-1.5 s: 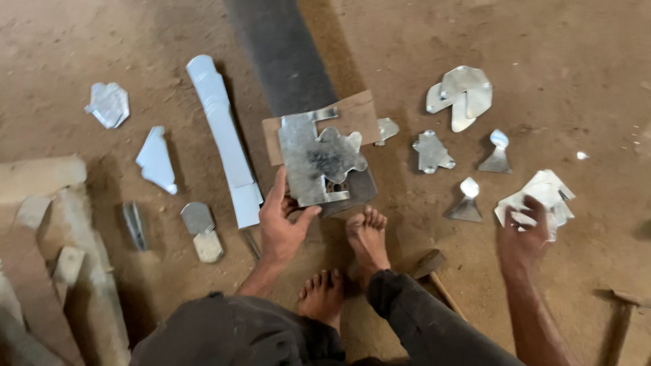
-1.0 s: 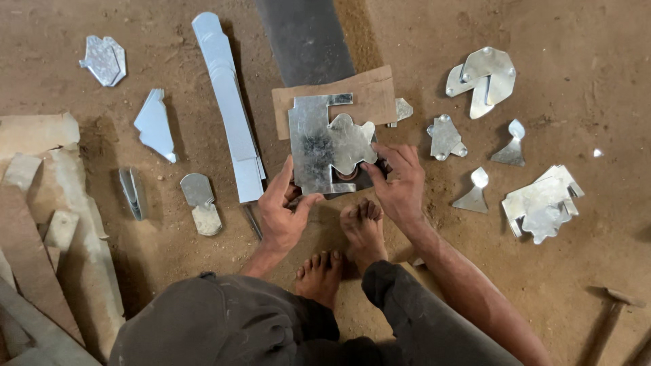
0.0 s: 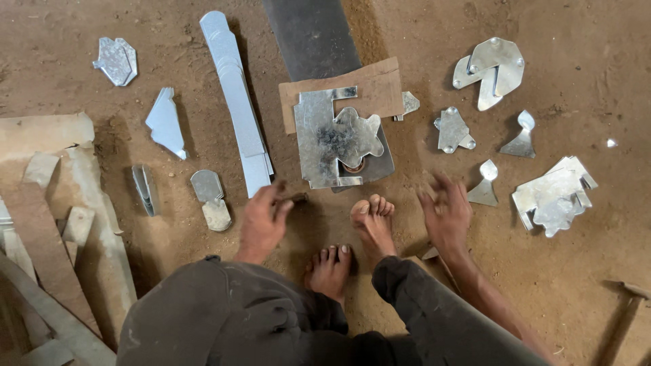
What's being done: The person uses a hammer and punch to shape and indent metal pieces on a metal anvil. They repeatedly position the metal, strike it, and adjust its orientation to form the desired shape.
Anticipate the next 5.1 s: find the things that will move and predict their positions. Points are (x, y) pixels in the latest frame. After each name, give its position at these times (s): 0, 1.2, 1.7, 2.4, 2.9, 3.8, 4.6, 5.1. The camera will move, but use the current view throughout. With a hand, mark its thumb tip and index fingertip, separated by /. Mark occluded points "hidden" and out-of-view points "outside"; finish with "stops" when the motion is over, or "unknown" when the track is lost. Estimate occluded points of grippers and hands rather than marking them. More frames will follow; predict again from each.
large wooden-handled hammer: (437, 259) (540, 230) (412, 182) outside (427, 190) (407, 167) (380, 172) (432, 228)
short steel punch: (290, 199) (353, 160) (359, 163) (354, 162) (357, 158) (359, 154) (331, 115) (269, 176)
left hand: (292, 203)/(283, 180) (345, 156)/(354, 150) (340, 157)/(359, 147) (337, 155)/(359, 149) (334, 155)/(356, 147) (337, 152)/(357, 145) (334, 116)/(337, 103) (291, 159)/(288, 168)
right hand: (390, 193)/(399, 177) (389, 192)/(397, 189) (432, 202)/(439, 214) (590, 265)/(518, 231) (406, 199)/(410, 198) (419, 201)/(425, 200) (393, 197)/(406, 202) (437, 193)/(443, 182)

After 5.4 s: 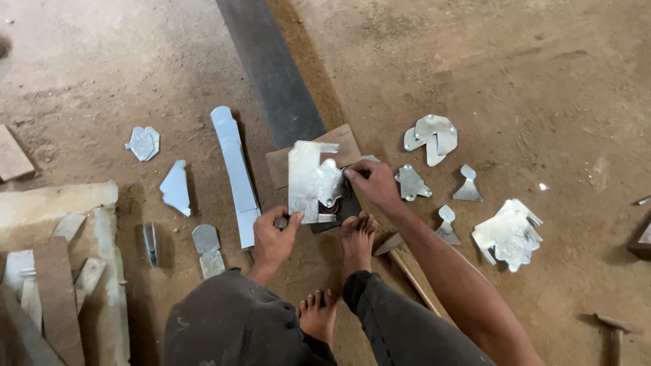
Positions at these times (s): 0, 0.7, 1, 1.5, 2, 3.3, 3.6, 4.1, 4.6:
notched metal plate with lobed tab: (313, 182) (310, 174) (309, 166) (309, 170) (305, 168) (309, 166) (320, 164) (321, 166) (311, 173)
large wooden-handled hammer: (402, 264) (402, 264) (402, 264) (394, 253) (448, 221) (363, 214) (363, 219) (365, 223) (401, 263)
short steel punch: (281, 222) (246, 179) (312, 185) (330, 197) (333, 200) (330, 201) (316, 174) (315, 176) (283, 214)
left hand: (298, 212)/(291, 218) (264, 177)/(262, 172) (314, 191)/(321, 178) (326, 201)/(337, 191) (323, 199)/(324, 173) (325, 202)/(323, 175) (316, 178)/(299, 159) (315, 177)/(300, 158) (302, 203)/(295, 216)
right hand: (351, 173)/(354, 170) (345, 190)/(349, 191) (347, 192)/(350, 192) (361, 230)/(364, 221) (414, 235)/(407, 236) (389, 229)/(403, 241) (382, 241)/(395, 243) (380, 245)/(391, 247) (375, 173)/(377, 160)

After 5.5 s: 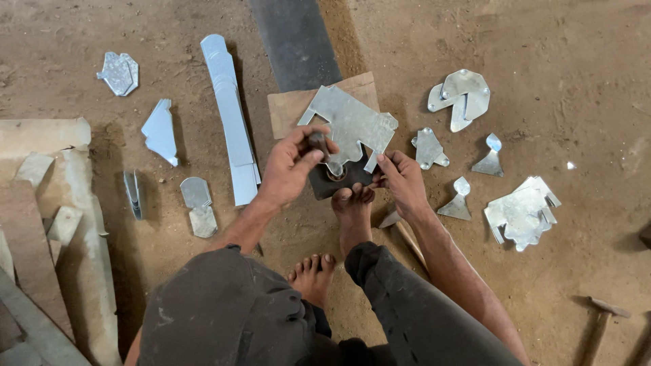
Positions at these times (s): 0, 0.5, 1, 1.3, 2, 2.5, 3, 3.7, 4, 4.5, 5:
notched metal plate with lobed tab: (349, 126) (350, 124) (350, 124) (350, 121) (349, 122) (353, 126) (350, 128) (339, 141) (340, 133) (341, 135) (339, 126)
large wooden-handled hammer: (405, 236) (403, 224) (480, 224) (376, 183) (437, 184) (373, 182) (402, 231) (403, 234) (404, 236) (405, 239) (383, 175)
short steel punch: (318, 143) (337, 160) (336, 162) (333, 170) (339, 165) (328, 135) (313, 132) (304, 140) (330, 151) (340, 159) (339, 162)
left hand: (319, 155)/(325, 131) (333, 167)/(346, 145) (331, 164)/(345, 134) (333, 166)/(333, 122) (329, 167)/(332, 132) (327, 138)/(314, 107) (314, 135)/(304, 106) (305, 146)/(312, 129) (330, 155)/(338, 142) (332, 165)/(344, 144) (333, 157)/(326, 131)
right hand: (381, 159)/(376, 164) (392, 213)/(406, 200) (454, 251)/(449, 245) (410, 214)/(415, 229) (400, 215)/(412, 225) (388, 212)/(393, 223) (406, 225)/(415, 215) (356, 175)/(354, 185) (355, 174)/(352, 184) (361, 205)/(361, 193) (408, 201)/(414, 200)

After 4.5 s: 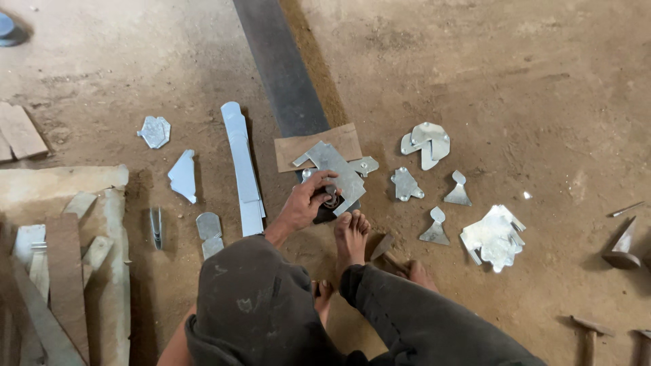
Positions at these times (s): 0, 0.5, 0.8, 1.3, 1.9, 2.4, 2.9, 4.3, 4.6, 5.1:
notched metal plate with lobed tab: (332, 173) (330, 166) (329, 166) (332, 167) (333, 169) (332, 173) (323, 178) (496, 172) stops
notched metal plate with lobed tab: (493, 236) (493, 236) (493, 236) (493, 236) (493, 236) (493, 236) (493, 236) (500, 233) (428, 170) (320, 173)
large wooden-handled hammer: (392, 259) (366, 198) (364, 197) (359, 209) (366, 200) (398, 234) (396, 273) stops
short steel punch: (332, 191) (331, 194) (329, 197) (325, 202) (314, 170) (314, 171) hidden hidden hidden hidden
left hand: (325, 196)/(334, 179) (326, 190)/(320, 169) (327, 193)/(322, 175) (328, 198)/(316, 169) (320, 175)/(306, 158) (317, 177)/(309, 159) (320, 281)/(321, 262) (357, 275)/(366, 241) (332, 232)/(308, 184) (320, 226)/(283, 184)
right hand: (352, 235)/(351, 224) (388, 220)/(395, 222) (380, 221)/(390, 224) (389, 220)/(395, 227) (370, 224)/(378, 228) (396, 250)/(402, 251) (346, 183)/(350, 178) (499, 246)/(517, 256) (440, 196)/(444, 189) (347, 195)/(353, 177)

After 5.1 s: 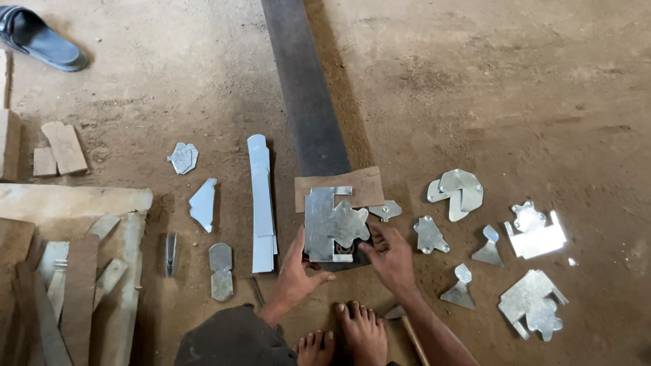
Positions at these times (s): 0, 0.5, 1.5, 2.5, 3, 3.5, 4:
large wooden-handled hammer: (409, 331) (409, 331) (409, 318) (442, 247) (420, 257) (387, 251) (478, 261)
short steel punch: hidden hidden (283, 257) (343, 232) (344, 230) (350, 241) (348, 237)
left hand: (331, 271)/(298, 223) (325, 267)/(305, 233) (301, 273)/(307, 259) (341, 238)/(349, 232) (342, 235)/(351, 230) (339, 239)/(344, 213) (341, 235)/(337, 211)
right hand: (363, 241)/(371, 223) (362, 245)/(369, 230) (386, 310)/(401, 289) (452, 298)/(447, 316) (425, 291)/(429, 298) (417, 288)/(424, 294) (444, 299)/(444, 306)

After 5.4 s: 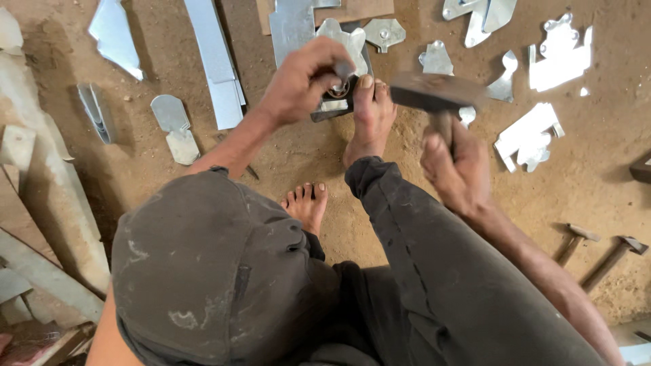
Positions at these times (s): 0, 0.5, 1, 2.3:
notched metal plate with lobed tab: (315, 43) (311, 46) (316, 43) (326, 53)
large wooden-handled hammer: (440, 112) (397, 87) (438, 85) (360, 103)
short steel punch: (343, 71) (343, 81) (344, 79) (319, 26)
left hand: (334, 76)/(350, 64) (323, 83)/(344, 54) (328, 79)/(331, 40) (319, 39)/(299, 5)
right hand: (435, 145)/(433, 155) (374, 122)/(385, 122) (406, 108)/(407, 113) (371, 124)/(382, 112)

